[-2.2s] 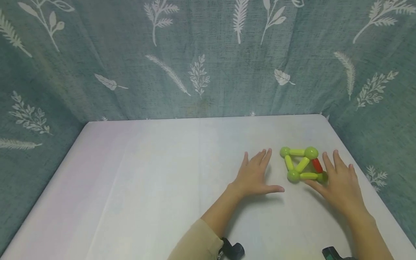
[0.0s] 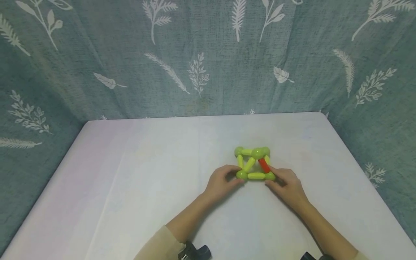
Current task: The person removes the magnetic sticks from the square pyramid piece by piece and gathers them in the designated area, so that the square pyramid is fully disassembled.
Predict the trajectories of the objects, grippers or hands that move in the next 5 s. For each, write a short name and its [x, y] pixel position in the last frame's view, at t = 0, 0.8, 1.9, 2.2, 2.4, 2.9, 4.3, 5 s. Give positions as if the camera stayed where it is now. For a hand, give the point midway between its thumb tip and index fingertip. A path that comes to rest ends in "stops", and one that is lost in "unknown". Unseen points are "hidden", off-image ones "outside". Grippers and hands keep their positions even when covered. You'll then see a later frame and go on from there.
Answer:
magnetic stick-and-ball pyramid frame: [255, 164] [233, 176] [228, 187] [228, 186] [228, 187] [230, 196] [231, 198] [236, 203]
green magnetic ball: [258, 153] [233, 166] [223, 175] [223, 175] [222, 176] [227, 183] [226, 182] [230, 186]
lime green magnetic stick: [249, 165] [225, 177] [216, 185] [215, 184] hidden hidden hidden hidden
lime green magnetic stick: [247, 152] [224, 163] hidden hidden hidden hidden hidden hidden
lime green magnetic stick: hidden hidden [231, 172] [231, 172] [231, 172] hidden [238, 187] [243, 198]
left hand: [237, 174] [214, 188] [220, 176] [220, 177] [219, 177] [223, 183] [223, 185] [229, 187]
right hand: [261, 176] [241, 188] [222, 187] [224, 186] [229, 178] [227, 182] [232, 176] [230, 182]

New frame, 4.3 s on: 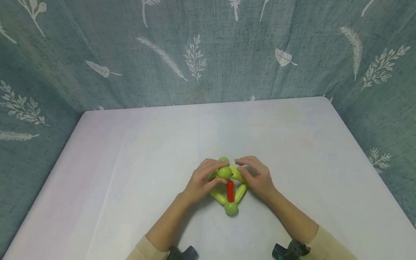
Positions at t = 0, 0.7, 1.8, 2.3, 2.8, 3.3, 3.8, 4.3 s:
magnetic stick-and-ball pyramid frame: [229, 188] [233, 194] [232, 192] [227, 195] [226, 195] [221, 193] [226, 196] [230, 195]
green magnetic ball: [224, 173] [228, 176] [226, 172] [225, 170] [225, 175] [221, 163] [230, 175] [229, 172]
lime green magnetic stick: hidden hidden [238, 168] [237, 175] [238, 175] [232, 180] [239, 192] [243, 194]
lime green magnetic stick: [237, 177] [241, 187] [243, 190] [235, 196] [235, 196] [217, 195] [217, 199] [221, 196]
left hand: [222, 175] [227, 177] [224, 172] [223, 169] [225, 173] [219, 164] [227, 178] [224, 174]
right hand: [231, 166] [229, 172] [230, 170] [227, 176] [231, 177] [232, 178] [228, 173] [229, 174]

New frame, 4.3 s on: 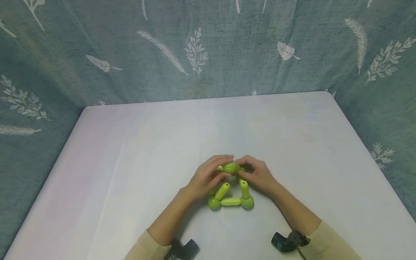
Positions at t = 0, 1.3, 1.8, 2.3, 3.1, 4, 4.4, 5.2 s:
green magnetic ball: [230, 168] [169, 131] [173, 123] stops
left hand: [225, 169] [165, 129] [170, 122] [169, 120] [167, 120] [180, 140] [204, 147] [233, 162]

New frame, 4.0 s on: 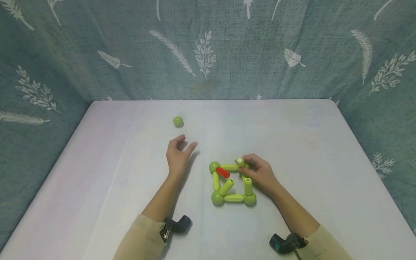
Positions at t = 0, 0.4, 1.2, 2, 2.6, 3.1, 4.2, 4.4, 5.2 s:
lime green magnetic stick: [241, 162] [241, 163] [242, 163] [229, 152] [208, 137] [199, 142] [189, 143] [182, 142] [176, 138]
left hand: [185, 139] [209, 146] [237, 163] [223, 150] [205, 138] [195, 138] [185, 142] [178, 141] [173, 136]

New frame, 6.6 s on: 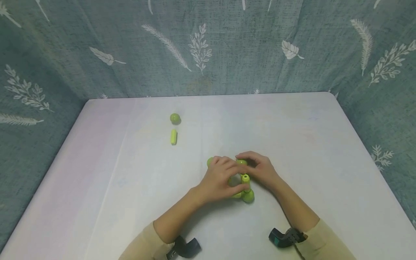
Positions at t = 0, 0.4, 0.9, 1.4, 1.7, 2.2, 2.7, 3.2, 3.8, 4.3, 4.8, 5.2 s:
magnetic stick-and-ball pyramid frame: [234, 181] [234, 167] [229, 157] [226, 154] [227, 154] [230, 153] stops
lime green magnetic stick: [246, 182] [239, 176] [224, 162] [212, 154] [215, 154] [219, 158] [221, 158] [223, 160] [201, 142] [182, 136] [163, 135] [163, 138]
lime green magnetic stick: hidden hidden hidden [215, 143] [218, 142] [222, 142] stops
left hand: [243, 179] [236, 175] [220, 158] [210, 152] [212, 157] [216, 159] [218, 159] [219, 162] [198, 141] [180, 138] [161, 136] [161, 137]
right hand: [233, 162] [237, 156] [237, 157] [229, 168] [226, 168] [221, 168] stops

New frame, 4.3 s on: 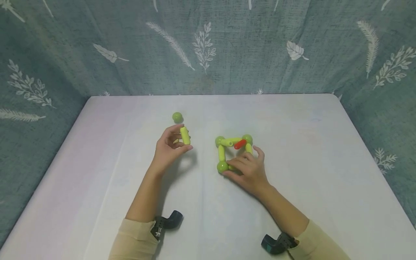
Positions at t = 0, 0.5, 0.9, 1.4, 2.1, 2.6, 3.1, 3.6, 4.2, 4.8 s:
magnetic stick-and-ball pyramid frame: [234, 153] [234, 152] [234, 153] [234, 153] [231, 153] [231, 153] [231, 153] [229, 156] [230, 165] [231, 163]
lime green magnetic stick: [185, 136] [166, 134] stops
lime green magnetic stick: [227, 143] [227, 143] [227, 143] [227, 143] [224, 143] [223, 142] [223, 142] [221, 148] [222, 158] [221, 154]
left hand: [183, 137] [164, 135] [164, 136] [163, 136] [164, 134] [163, 134] [165, 135] [162, 134] [215, 159] [215, 159]
right hand: [219, 168] [220, 168] [221, 168] [221, 168] [224, 167] [224, 167] [224, 167] [226, 167] [229, 171] [221, 174]

